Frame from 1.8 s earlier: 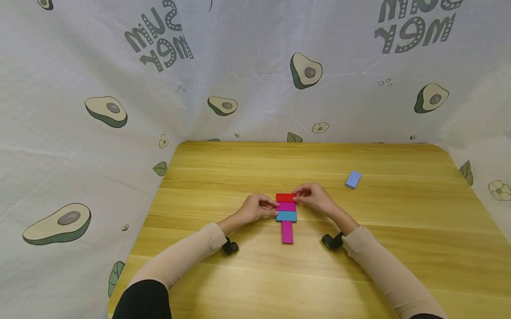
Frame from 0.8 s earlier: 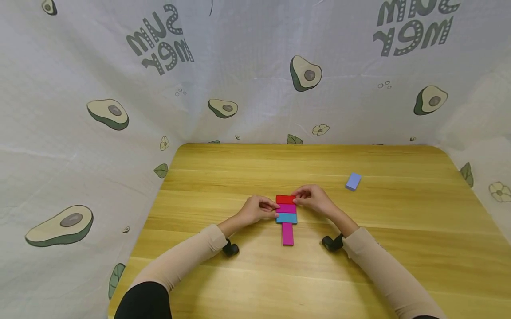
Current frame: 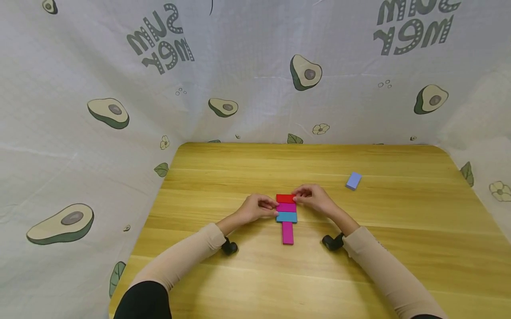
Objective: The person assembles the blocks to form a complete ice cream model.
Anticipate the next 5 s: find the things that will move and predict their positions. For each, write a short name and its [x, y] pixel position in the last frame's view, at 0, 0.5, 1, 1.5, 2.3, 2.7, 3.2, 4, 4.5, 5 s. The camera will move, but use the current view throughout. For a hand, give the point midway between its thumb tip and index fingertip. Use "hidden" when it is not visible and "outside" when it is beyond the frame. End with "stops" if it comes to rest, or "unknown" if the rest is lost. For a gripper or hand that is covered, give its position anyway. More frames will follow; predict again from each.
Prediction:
right hand: [303, 197] [305, 196] [311, 192] [333, 181] [368, 168] [369, 170] [368, 172] [368, 176] [368, 177] [365, 180]

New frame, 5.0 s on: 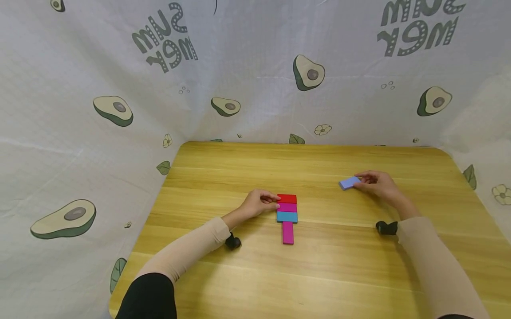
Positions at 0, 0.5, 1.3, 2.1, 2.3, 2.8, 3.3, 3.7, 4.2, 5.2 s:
light periwinkle block: [350, 183] [343, 183] [328, 185] [317, 188] [315, 188] [308, 189] [303, 190] [301, 190] [299, 190] [294, 190]
right hand: [366, 181] [360, 182] [345, 185] [334, 189] [331, 189] [325, 190] [319, 190] [317, 191] [317, 192] [312, 192]

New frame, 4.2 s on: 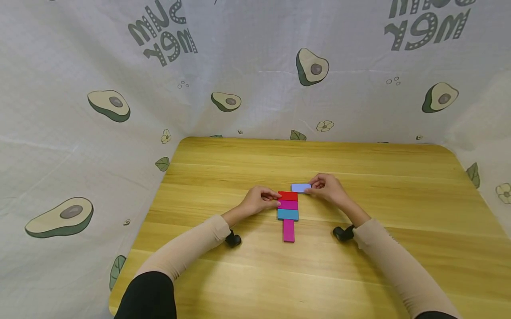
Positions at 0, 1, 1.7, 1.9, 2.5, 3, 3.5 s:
light periwinkle block: [301, 188] [295, 188] [291, 188] stops
right hand: [318, 189] [313, 189] [309, 189] stops

